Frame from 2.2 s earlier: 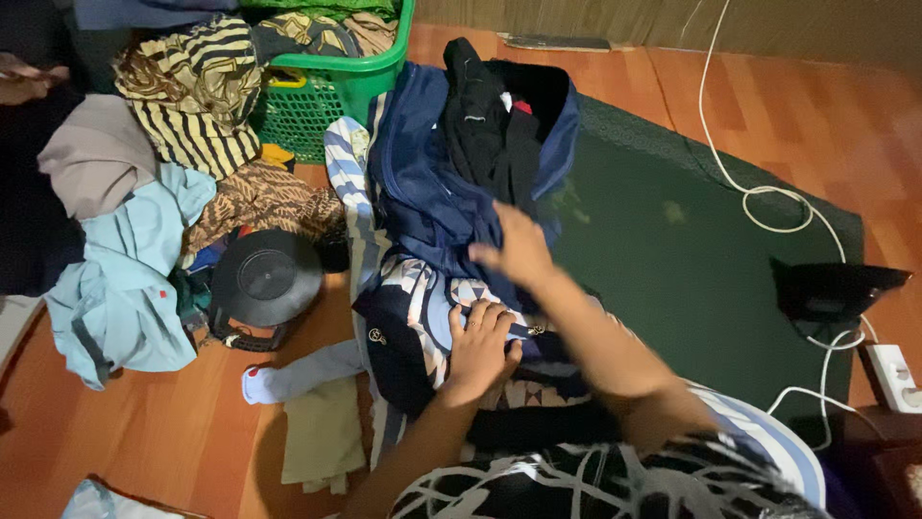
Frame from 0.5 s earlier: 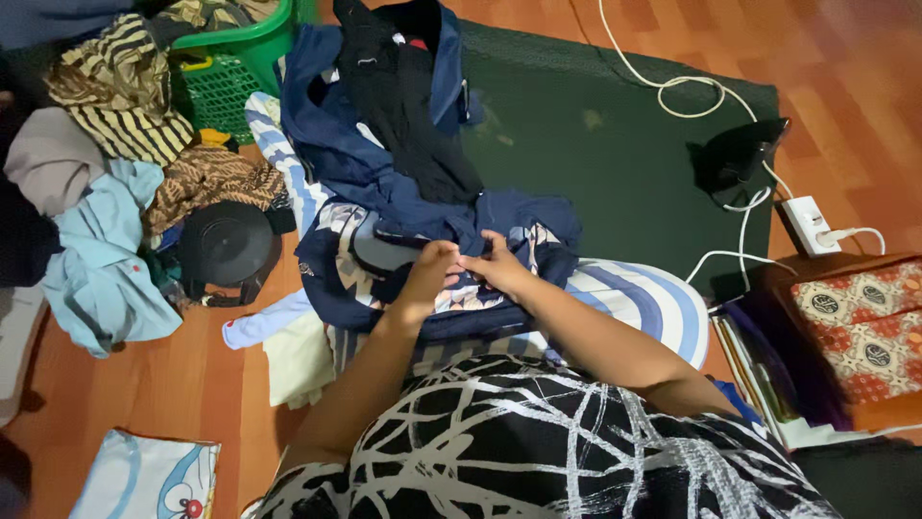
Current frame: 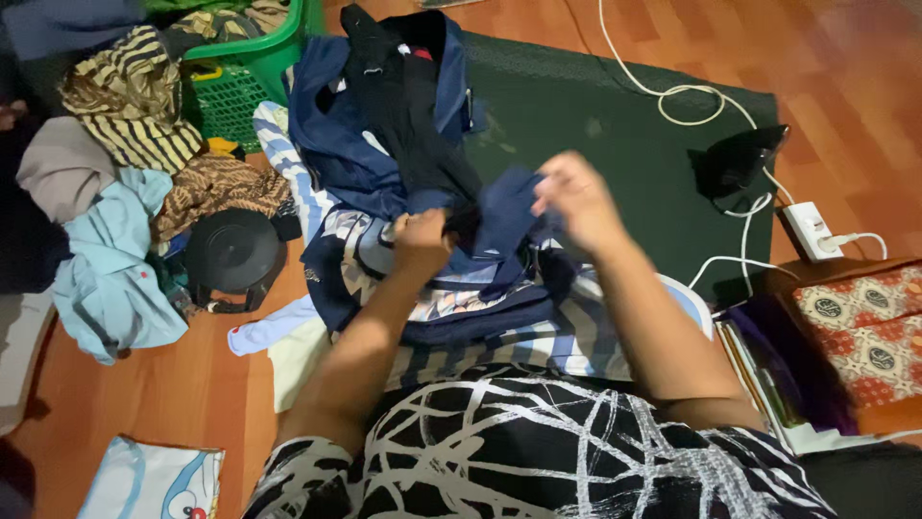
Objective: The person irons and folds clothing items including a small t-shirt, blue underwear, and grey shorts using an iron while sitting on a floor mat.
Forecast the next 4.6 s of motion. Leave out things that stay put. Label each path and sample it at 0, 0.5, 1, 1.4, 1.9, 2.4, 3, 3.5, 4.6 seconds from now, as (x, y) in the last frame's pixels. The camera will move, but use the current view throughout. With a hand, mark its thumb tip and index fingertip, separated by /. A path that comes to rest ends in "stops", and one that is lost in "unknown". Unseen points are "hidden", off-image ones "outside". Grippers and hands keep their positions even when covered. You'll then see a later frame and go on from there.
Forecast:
navy blue t-shirt: (497, 219) (480, 141) (503, 211) (500, 210) (492, 221) (503, 217) (516, 218) (506, 233) (493, 260)
left hand: (455, 239)/(447, 209) (315, 68)/(311, 55) (529, 245)/(528, 224) (488, 247)/(486, 236) (445, 163)/(457, 150) (470, 153)/(484, 149) (485, 174)/(503, 164) (489, 194)/(507, 182) (460, 230)/(482, 249)
right hand: (544, 188)/(546, 179) outside (521, 251)/(515, 239) (516, 254)/(507, 249) (559, 249)/(562, 220) (563, 214)/(564, 181) (552, 232)/(544, 197) (541, 252)/(555, 240) (547, 253)/(540, 254)

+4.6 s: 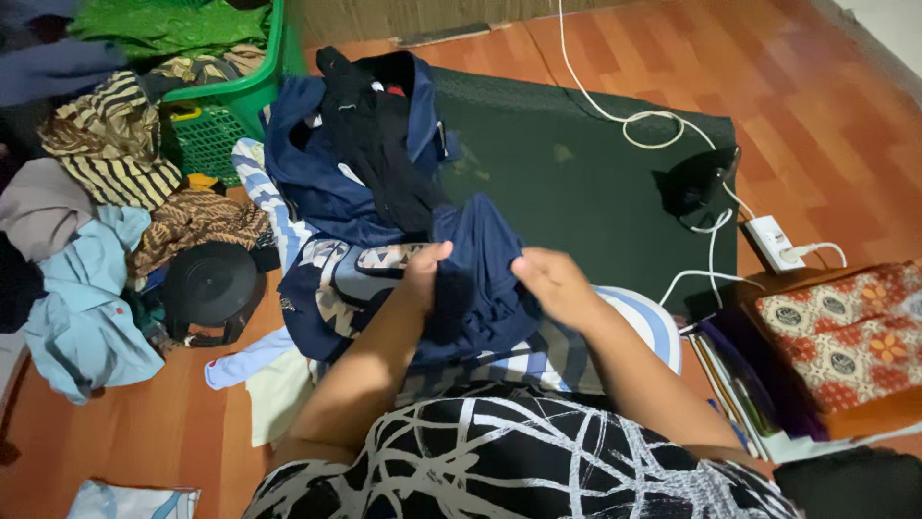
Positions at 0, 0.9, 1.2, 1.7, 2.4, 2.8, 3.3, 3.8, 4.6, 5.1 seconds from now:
navy blue t-shirt: (475, 274) (490, 252) (486, 227) (487, 272) (465, 255) (479, 246) (502, 252) (484, 278) (478, 280) (481, 263)
left hand: (443, 247)/(464, 265) (409, 250)/(399, 232) (376, 210)/(365, 205) (494, 272)/(492, 235) (396, 204)/(452, 207) (465, 235)/(468, 199) (478, 280)/(469, 261) (441, 252)/(478, 263) (445, 267)/(474, 281) (387, 240)/(408, 230)
right hand: (526, 265)/(520, 267) (578, 235)/(578, 206) (719, 140)/(742, 108) (496, 222)/(486, 225) (480, 271)/(483, 231) (465, 279)/(460, 285) (516, 227)/(526, 196) (488, 253)/(479, 254) (516, 249)/(509, 265) (586, 203)/(605, 200)

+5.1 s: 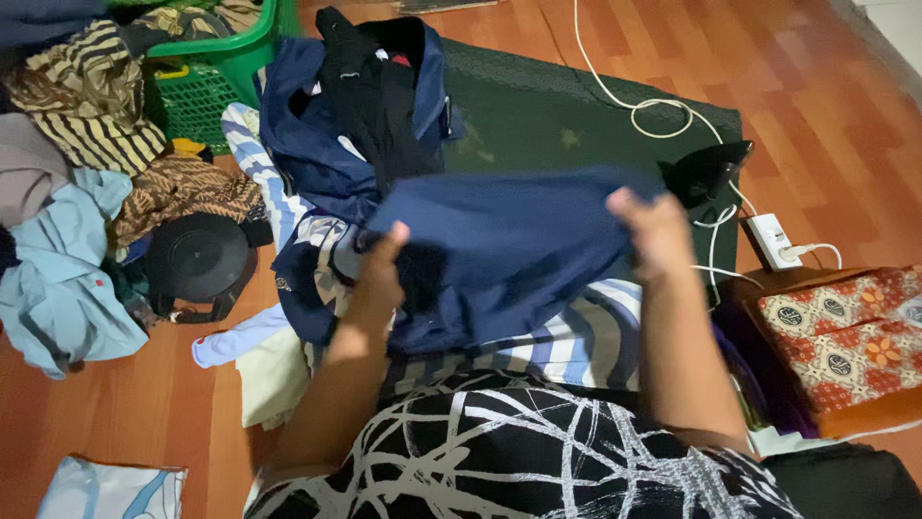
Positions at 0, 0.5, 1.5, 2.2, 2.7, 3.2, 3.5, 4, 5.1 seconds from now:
navy blue t-shirt: (497, 252) (525, 248) (589, 190) (585, 157) (537, 65) (587, 210) (580, 204) (586, 195) (548, 163)
left hand: (400, 224)/(422, 214) (480, 244)/(483, 239) (478, 151)/(461, 132) (351, 70)/(355, 72) outside (544, 249)/(546, 223) (477, 242)/(473, 215) (465, 199)/(461, 192) (158, 120)/(148, 112)
right hand: (612, 193)/(629, 191) (479, 263)/(500, 221) (788, 113)/(796, 97) (831, 128)/(815, 132) outside (747, 249)/(707, 234) (651, 263)/(654, 257) (669, 281)/(672, 273) (920, 238)/(914, 240)

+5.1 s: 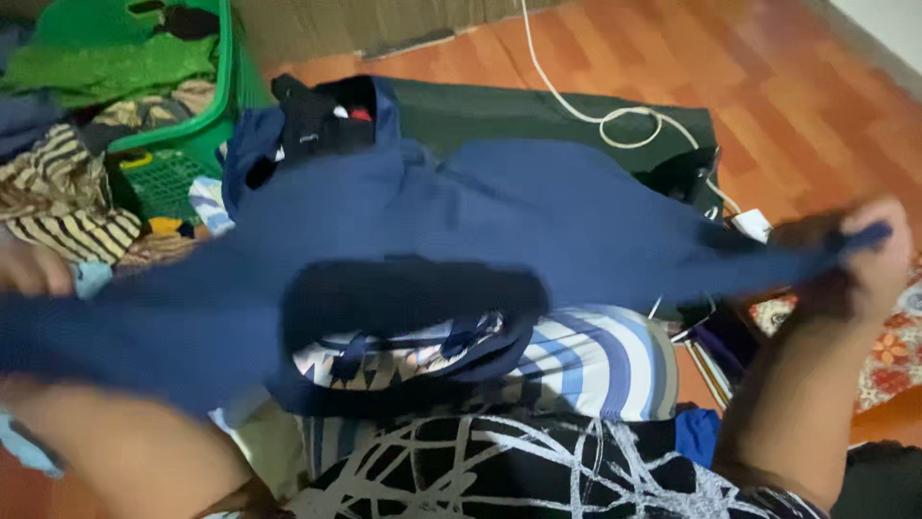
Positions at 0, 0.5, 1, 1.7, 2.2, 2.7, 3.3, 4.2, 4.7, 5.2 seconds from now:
navy blue t-shirt: (447, 238) (475, 307) (468, 307) (465, 221) (514, 131) (472, 190) (467, 300) (465, 208) (499, 156) (535, 169)
left hand: (25, 264)/(13, 257) (275, 216)/(302, 207) (342, 350)/(332, 351) (262, 183)/(249, 183) (278, 10)/outside (246, 86)/(234, 78) (301, 309)/(302, 296) (191, 118)/(183, 104) (232, 36)/(225, 25) (359, 24)/(356, 12)
right hand: (849, 252)/(847, 252) (671, 221)/(660, 207) (633, 299)/(629, 268) (736, 182)/(756, 181) (853, 73)/(877, 61) (747, 188)/(757, 176) (640, 319)/(649, 319) (813, 123)/(793, 135) (882, 77)/(882, 78) (827, 125)/(819, 121)

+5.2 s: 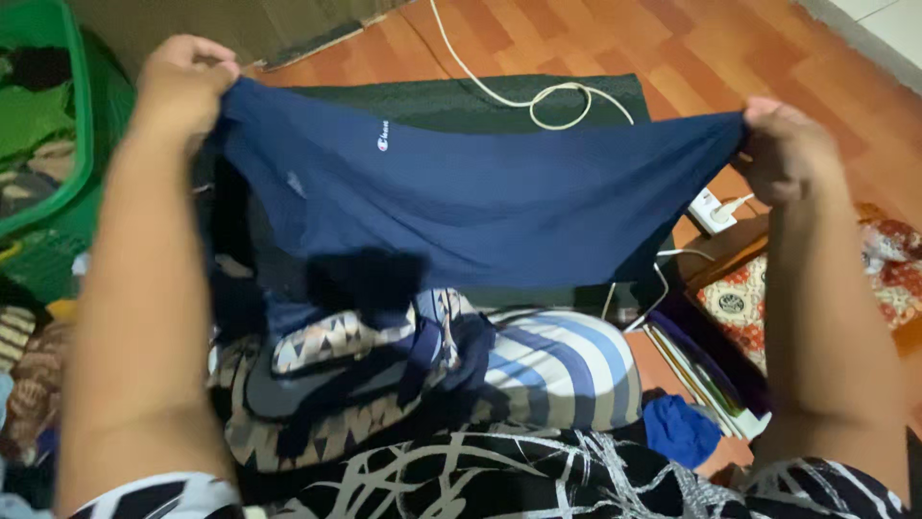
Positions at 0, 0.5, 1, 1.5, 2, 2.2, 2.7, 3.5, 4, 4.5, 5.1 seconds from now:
navy blue t-shirt: (468, 202) (457, 75) (470, 186) (470, 205) (470, 202) (470, 203) (474, 199) (453, 201) (458, 209) (464, 204) (448, 198)
left hand: (233, 76)/(226, 63) (202, 33)/(189, 17) (366, 242)/(364, 230) (341, 252)/(348, 243) (338, 245)/(337, 228) (339, 249)/(341, 233) (474, 250)/(482, 222) (408, 253)/(373, 221) (388, 228)/(352, 220) (369, 189)/(362, 179) (341, 250)/(341, 253)
right hand: (758, 107)/(749, 103) (766, 101)/(772, 90) (619, 247)/(625, 246) (612, 275)/(627, 263) (623, 269)/(638, 262) (615, 285)/(630, 274) (578, 216)/(583, 206) (444, 222)/(443, 196) (420, 203)/(432, 198) (420, 209)/(424, 195) (425, 256)/(412, 245)

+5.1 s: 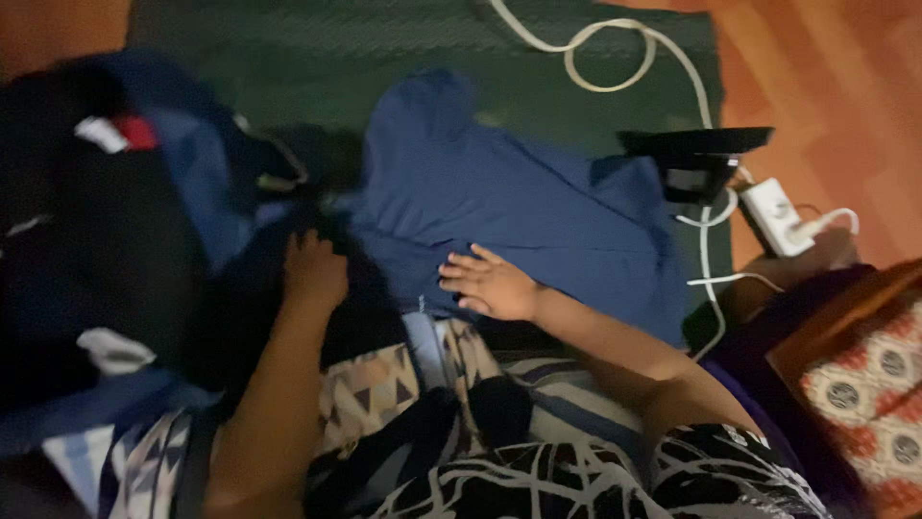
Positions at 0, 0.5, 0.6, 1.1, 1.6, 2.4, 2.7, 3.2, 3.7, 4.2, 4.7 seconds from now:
navy blue t-shirt: (497, 216) (497, 201) (495, 208) (480, 229) (508, 280) (490, 275) (493, 272) (491, 258) (502, 256) (497, 265) (516, 267)
left hand: (337, 270)/(335, 269) (393, 125)/(358, 93) (393, 121)/(353, 91) (336, 131)/(325, 116) (341, 281)/(347, 276) (327, 213)/(314, 203) (326, 209)/(315, 199) (325, 179)/(317, 175) (341, 182)/(320, 162) (392, 249)/(356, 206) (377, 214)/(373, 208)
right hand: (459, 303)/(442, 286) (600, 181)/(603, 151) (599, 182)/(605, 159) (651, 203)/(661, 189) (682, 332)/(687, 327) (674, 292)/(685, 297) (694, 276)/(710, 271) (691, 242)/(693, 245) (735, 247)/(738, 245) (632, 275)/(651, 245) (436, 220)/(440, 203)

